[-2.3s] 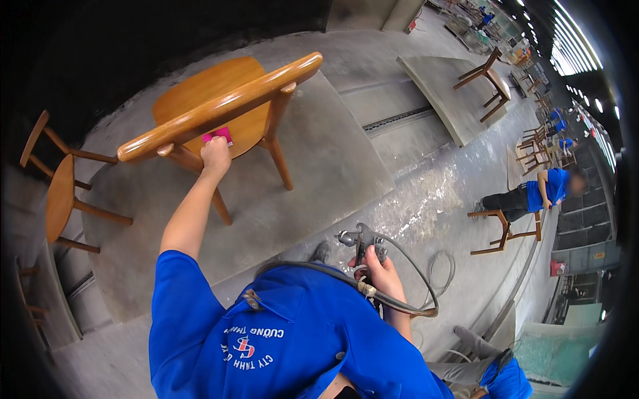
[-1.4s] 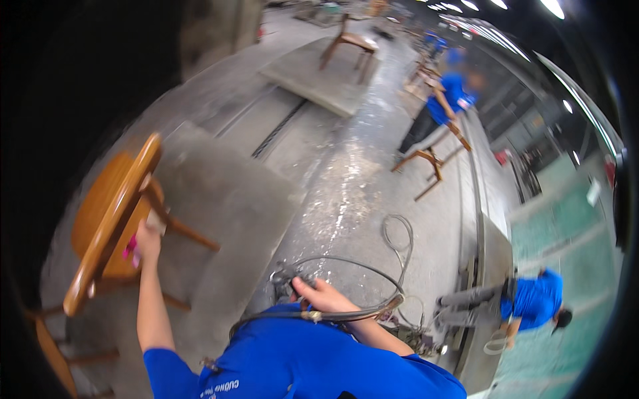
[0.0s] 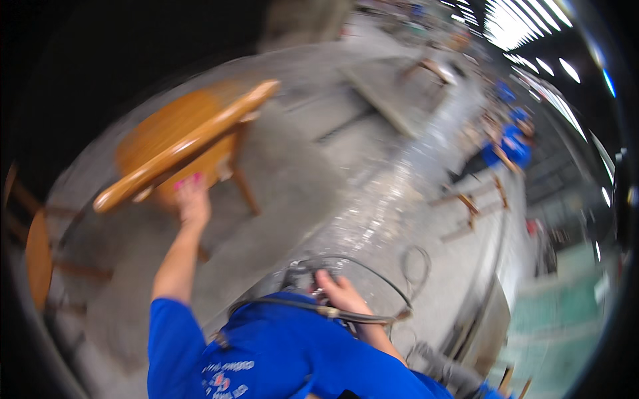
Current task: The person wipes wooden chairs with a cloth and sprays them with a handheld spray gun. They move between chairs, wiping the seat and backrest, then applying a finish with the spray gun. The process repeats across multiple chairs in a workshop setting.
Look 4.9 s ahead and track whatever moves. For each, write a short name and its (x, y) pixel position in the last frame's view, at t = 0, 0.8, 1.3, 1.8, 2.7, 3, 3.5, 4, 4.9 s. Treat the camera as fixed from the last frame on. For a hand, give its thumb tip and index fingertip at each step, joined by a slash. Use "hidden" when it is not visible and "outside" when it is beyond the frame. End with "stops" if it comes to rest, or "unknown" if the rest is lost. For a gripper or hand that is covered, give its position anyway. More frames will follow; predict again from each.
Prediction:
wooden chair with curved backrest: (185, 150) (185, 150) (185, 150) (185, 150) (210, 162) (221, 169) (279, 191) (279, 203) (285, 196)
metal spray gun with hose: (312, 277) (311, 281) (315, 285) (313, 281) (309, 317) (326, 326) (448, 300) (479, 282) (486, 292)
small beige and pink masking cards: (189, 184) (158, 200) (184, 185) (189, 185) (200, 206) (215, 215) hidden hidden hidden
left hand: (201, 194)/(200, 176) (150, 201)/(149, 196) (180, 183)/(181, 183) (175, 185)/(179, 180) (187, 137)/(179, 138) (194, 142)/(182, 150) (288, 263)/(277, 270) (304, 302)/(293, 296) (351, 308)/(330, 298)
right hand: (322, 270)/(313, 288) (315, 280)/(307, 293) (317, 285)/(307, 295) (309, 283)/(303, 292) (306, 321)/(303, 327) (331, 337)/(316, 332) (463, 305)/(435, 297) (494, 290)/(468, 278) (495, 307)/(481, 278)

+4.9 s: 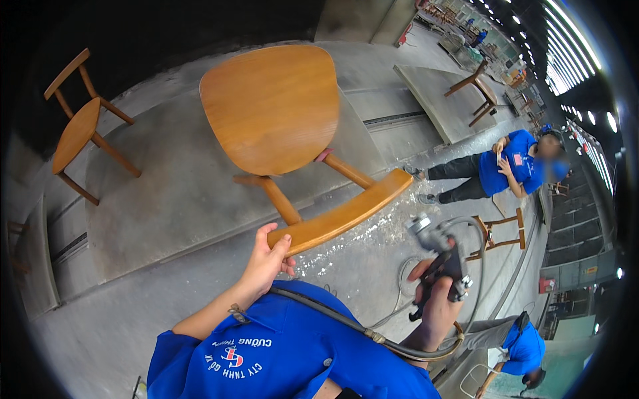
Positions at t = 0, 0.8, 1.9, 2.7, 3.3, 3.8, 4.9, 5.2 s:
wooden chair with curved backrest: (278, 135) (284, 151) (238, 93) stops
metal spray gun with hose: (444, 259) (454, 303) (418, 210) (414, 151) (426, 158) (412, 155) (381, 195) (395, 206)
small beige and pink masking cards: hidden hidden (238, 118) (271, 63) (298, 70) (221, 113) (356, 187) (361, 210)
left hand: (289, 236)/(278, 227) (303, 264)/(297, 256) (220, 115)/(214, 110) (266, 72)/(260, 74) (296, 70)/(292, 71) (216, 112)/(216, 112) (354, 184)/(355, 188) (362, 212)/(359, 217)
right hand: (452, 280)/(444, 243) (456, 321)/(456, 287) (428, 203)/(420, 194) (423, 144)/(415, 146) (428, 153)/(417, 160) (412, 151)/(400, 164) (379, 193)/(370, 197) (395, 202)/(387, 202)

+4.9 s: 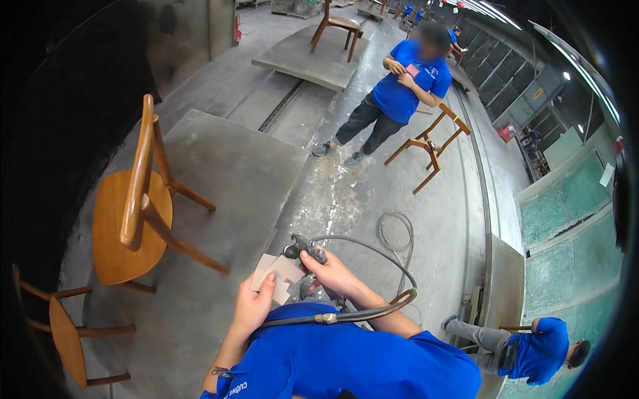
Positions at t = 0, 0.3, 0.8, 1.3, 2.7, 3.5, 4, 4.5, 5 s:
wooden chair with curved backrest: (137, 221) (137, 221) (137, 221) (137, 221) (153, 217) (153, 206) (149, 192) (149, 184) (155, 165)
metal spray gun with hose: (306, 249) (327, 242) (333, 237) (334, 228) (338, 234) (345, 232) (352, 208) (357, 171) (346, 211)
small beige and pink masking cards: (277, 276) (298, 287) (276, 273) (317, 277) (71, 269) (71, 221) (72, 190) (74, 151) (70, 127)
left hand: (273, 275)/(278, 271) (301, 287)/(302, 289) (279, 279)/(276, 281) (310, 286)/(303, 283) (80, 283)/(79, 277) (78, 229)/(86, 216) (77, 197)/(88, 188) (80, 159)/(87, 159) (80, 123)/(88, 125)
right hand: (302, 253)/(298, 255) (323, 243)/(317, 240) (331, 238)/(324, 242) (330, 236)/(327, 212) (337, 233)/(329, 237) (350, 220)/(335, 230) (355, 198)/(344, 209) (364, 164)/(350, 178) (348, 208)/(342, 220)

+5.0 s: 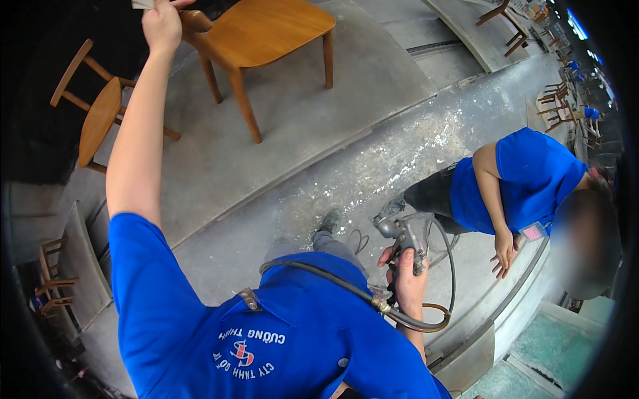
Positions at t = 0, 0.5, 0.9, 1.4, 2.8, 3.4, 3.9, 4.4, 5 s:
wooden chair with curved backrest: (258, 40) (270, 34) (270, 34) (270, 34) (288, 28) (291, 18) stops
metal spray gun with hose: (404, 242) (366, 305) (415, 356) (432, 260) (424, 206) (455, 220) (518, 165) hidden hidden
small beige and pink masking cards: (143, 4) (234, 260) (241, 260) (105, 171) hidden (225, 102) (285, 141) (280, 114) (319, 152)
left hand: outside (233, 263)/(245, 268) (239, 271)/(253, 280) (115, 171)/(131, 158) outside (229, 111)/(242, 122) (282, 154)/(294, 166) (264, 128)/(292, 155) (300, 167)/(321, 205)
right hand: (408, 246)/(396, 243) (371, 310)/(364, 301) outside/(414, 334) (446, 286)/(433, 249) (433, 217)/(418, 204) (465, 234)/(449, 218) (556, 250)/(499, 174) unknown

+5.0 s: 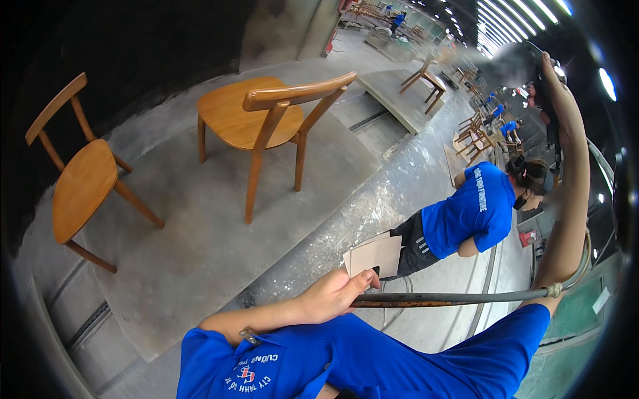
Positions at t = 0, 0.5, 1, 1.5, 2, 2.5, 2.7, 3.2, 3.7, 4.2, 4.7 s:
wooden chair with curved backrest: (258, 120) (258, 120) (258, 120) (258, 120) (258, 120) (270, 119) (267, 122) (250, 149) (306, 140) (337, 141) (337, 141)
metal spray gun with hose: (534, 80) (496, 261) (473, 277) (426, 270) (397, 273) (406, 275) (410, 268) (421, 262) (445, 268) (479, 291) (430, 292)
small beige and pink masking cards: (373, 256) (278, 244) (221, 295) (192, 258) (181, 144) (196, 120) (190, 129) (211, 157) (234, 188) (260, 219) (219, 264)
left hand: (372, 269)/(376, 289) (280, 252)/(284, 262) (225, 301)/(225, 305) (195, 255)/(202, 257) (197, 146)/(200, 147) (213, 117)/(215, 118) (203, 124)/(207, 122) (192, 176)/(192, 179) (255, 163)/(265, 159) (271, 222)/(272, 224) (222, 265)/(228, 273)
right hand: (540, 53)/(532, 83) (522, 284)/(495, 249) (491, 293)/(463, 280) (442, 267)/(424, 273) (403, 266)/(391, 281) (412, 269)/(396, 283) (417, 265)/(401, 277) (426, 259)/(414, 270) (450, 270)/(439, 267) (486, 317)/(477, 289) (432, 293)/(425, 289)

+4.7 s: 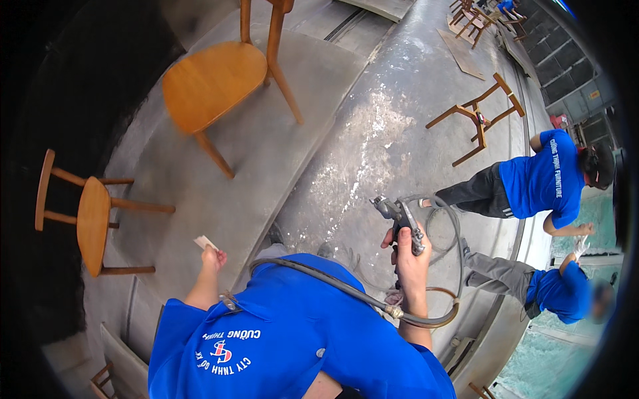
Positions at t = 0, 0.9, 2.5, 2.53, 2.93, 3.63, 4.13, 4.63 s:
wooden chair with curved backrest: (222, 80) (222, 80) (207, 46) (206, 46) (202, 41) (216, 62) outside outside
metal spray gun with hose: (401, 223) (415, 245) (270, 76) (264, 74) (272, 44) (421, 25) (434, 5) outside
small beige and pink masking cards: (205, 243) (214, 272) (175, 96) (176, 94) (178, 95) (174, 175) (290, 84) (269, 144)
left hand: (207, 243)/(217, 249) (218, 272)/(227, 273) (180, 95)/(192, 93) (181, 93)/(192, 92) (184, 93)/(194, 92) (179, 163)/(184, 158) (288, 68)/(300, 67) (272, 137)/(278, 131)
right hand: (402, 226)/(396, 219) (424, 248)/(409, 236) (259, 111)/(272, 53) (257, 108)/(269, 51) (249, 79)/(282, 30) (432, 23)/(421, 32) (450, 6)/(430, 6) outside

